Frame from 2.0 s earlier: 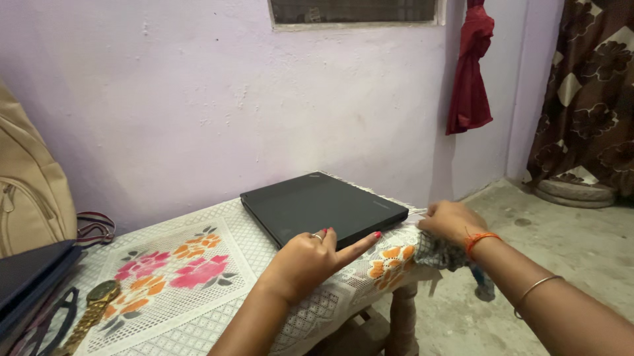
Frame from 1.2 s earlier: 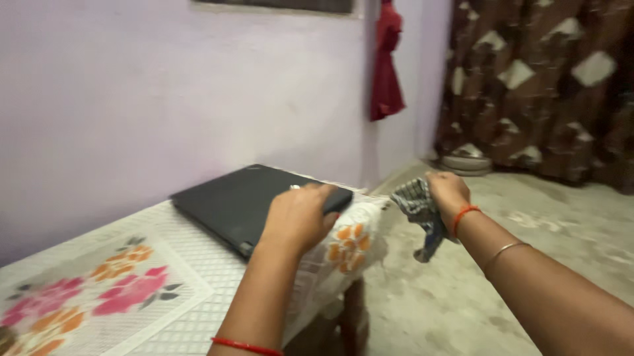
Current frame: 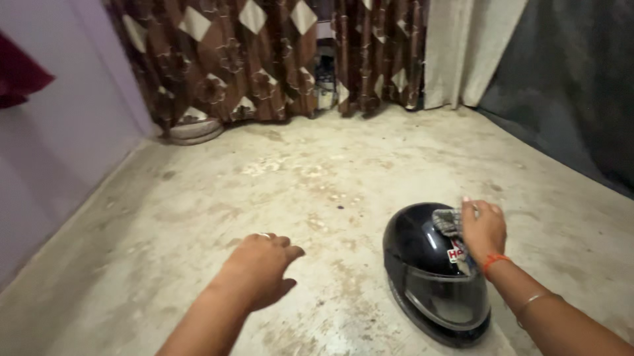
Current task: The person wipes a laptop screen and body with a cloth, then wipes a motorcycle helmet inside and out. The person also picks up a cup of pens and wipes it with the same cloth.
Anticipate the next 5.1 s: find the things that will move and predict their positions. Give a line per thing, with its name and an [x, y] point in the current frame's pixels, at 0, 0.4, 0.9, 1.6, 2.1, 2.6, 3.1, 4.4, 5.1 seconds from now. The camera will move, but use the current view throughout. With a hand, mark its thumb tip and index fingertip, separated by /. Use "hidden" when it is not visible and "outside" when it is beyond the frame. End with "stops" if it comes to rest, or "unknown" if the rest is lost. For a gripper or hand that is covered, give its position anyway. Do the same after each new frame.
checkered grey and blue cloth: [452, 229] [474, 246] [456, 272] [338, 176] [71, 116] outside hidden hidden hidden
black motorcycle helmet: [436, 272] [436, 272] [375, 297] [264, 214] outside hidden hidden hidden outside
left hand: [291, 285]/[298, 256] [351, 285]/[345, 252] [344, 261]/[332, 279] [189, 169]/[180, 176] outside unknown
right hand: [463, 199]/[471, 202] [466, 234]/[468, 238] [454, 256]/[437, 264] [336, 153]/[314, 159] [50, 64]/outside unknown

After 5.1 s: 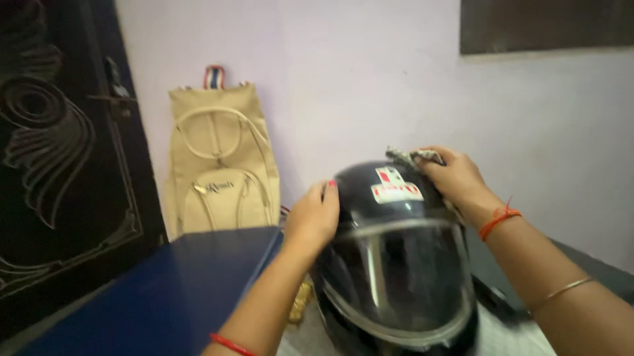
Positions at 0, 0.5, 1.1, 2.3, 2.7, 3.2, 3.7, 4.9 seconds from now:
checkered grey and blue cloth: [414, 158] outside outside outside outside outside [348, 194] [299, 214]
black motorcycle helmet: [396, 259] [351, 315] [351, 315] [351, 315] [351, 315] [351, 315] [389, 287] [383, 264]
left hand: [334, 182]/[328, 182] outside outside outside outside [611, 193]/[611, 167] [327, 205]/[329, 199] [250, 230]/[254, 231]
right hand: [416, 159]/[412, 156] outside outside outside outside outside [345, 204]/[338, 184] [298, 221]/[301, 213]

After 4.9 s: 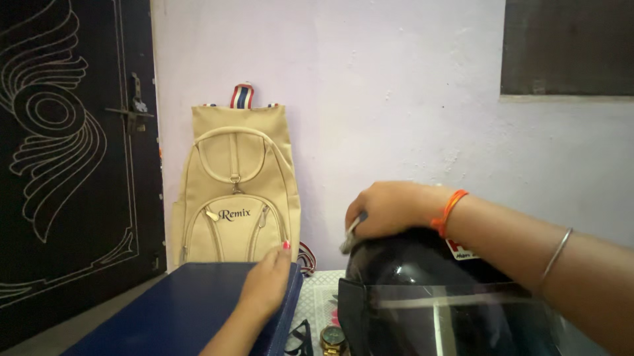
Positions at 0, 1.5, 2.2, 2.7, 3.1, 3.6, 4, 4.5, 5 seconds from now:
checkered grey and blue cloth: [352, 235] [344, 266] [364, 224] [442, 196] [452, 194] [508, 206] [554, 265] outside [572, 274]
black motorcycle helmet: [441, 302] [441, 302] [441, 302] [454, 260] [464, 289] [506, 319] [521, 331] [535, 354] [533, 344]
left hand: [285, 247]/[284, 248] [295, 249]/[295, 248] [340, 202]/[329, 196] [428, 185]/[399, 197] [421, 191]/[408, 200] outside/[471, 220] [548, 319]/[463, 252] [466, 250]/[450, 226] [478, 293]/[417, 205]
right hand: [353, 243]/[352, 234] [348, 275]/[349, 264] [373, 222]/[373, 224] [448, 196]/[435, 217] [457, 198]/[448, 194] [527, 235]/[507, 202] [563, 331]/[547, 259] outside [573, 322]/[555, 263]

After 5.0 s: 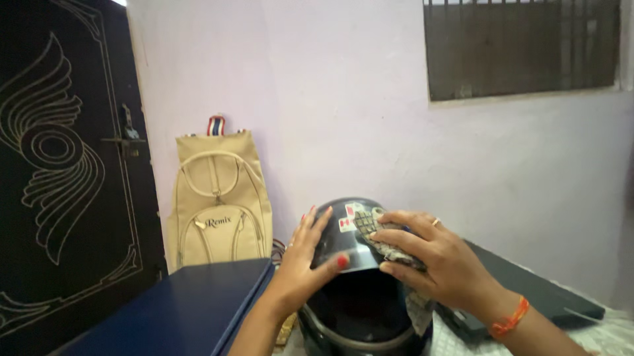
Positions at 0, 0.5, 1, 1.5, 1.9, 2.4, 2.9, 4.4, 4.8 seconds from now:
checkered grey and blue cloth: [384, 242] [386, 247] [386, 238] [353, 229] [349, 236] [395, 204] [403, 205] [351, 261] [353, 267]
left hand: [346, 259]/[326, 210] [284, 220]/[315, 217] [324, 289]/[305, 226] [321, 299]/[304, 227] [319, 299]/[301, 228] [320, 300]/[304, 229] [323, 299]/[306, 227] [294, 319]/[281, 258] [298, 311]/[298, 286]
right hand: [385, 268]/[375, 238] [312, 243]/[315, 237] [358, 199]/[362, 188] [332, 228]/[328, 216] [310, 246]/[307, 231] [395, 202]/[385, 196] [402, 204]/[393, 197] [305, 301]/[306, 290] [318, 305]/[321, 289]

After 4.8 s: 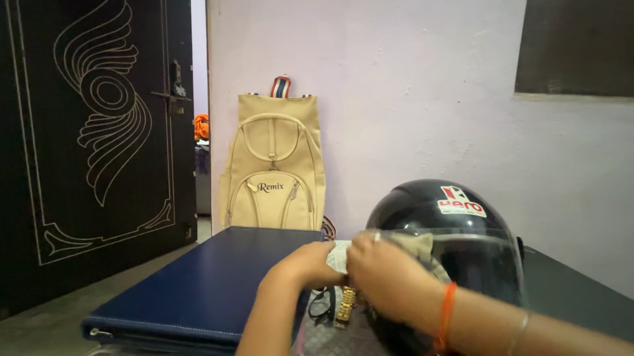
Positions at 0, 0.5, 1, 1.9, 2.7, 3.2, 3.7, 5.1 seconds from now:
checkered grey and blue cloth: [414, 250] [420, 279] [436, 247] [478, 193] [463, 212] [461, 193] [474, 202] [523, 238]
black motorcycle helmet: [446, 265] [446, 265] [446, 265] [450, 238] [447, 242] [437, 251] [440, 250] [435, 259]
left hand: [353, 286]/[348, 261] [345, 290]/[330, 266] [365, 233]/[366, 201] [463, 165]/[434, 155] [438, 161]/[410, 152] [434, 170]/[418, 181] [426, 181]/[420, 189] [357, 208]/[380, 221]
right hand: [371, 284]/[375, 268] [386, 335]/[372, 311] [419, 300]/[383, 261] [458, 178]/[451, 169] [419, 173]/[415, 174] [428, 171]/[419, 180] [445, 181]/[435, 191] [519, 239]/[498, 240]

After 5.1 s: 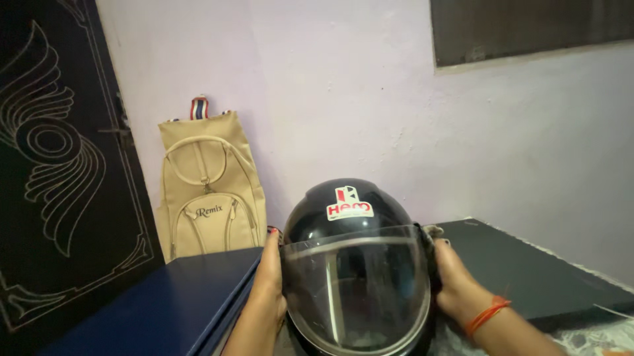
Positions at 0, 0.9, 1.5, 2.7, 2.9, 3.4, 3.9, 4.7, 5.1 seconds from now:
checkered grey and blue cloth: [432, 235] hidden hidden outside outside outside outside outside outside
black motorcycle helmet: [355, 271] [497, 236] outside outside outside outside outside outside outside
left hand: [273, 235]/[302, 242] [370, 177]/[357, 192] [564, 200]/[614, 245] outside outside outside outside outside outside
right hand: [430, 237]/[411, 241] [588, 166]/[538, 172] outside outside outside outside outside outside outside

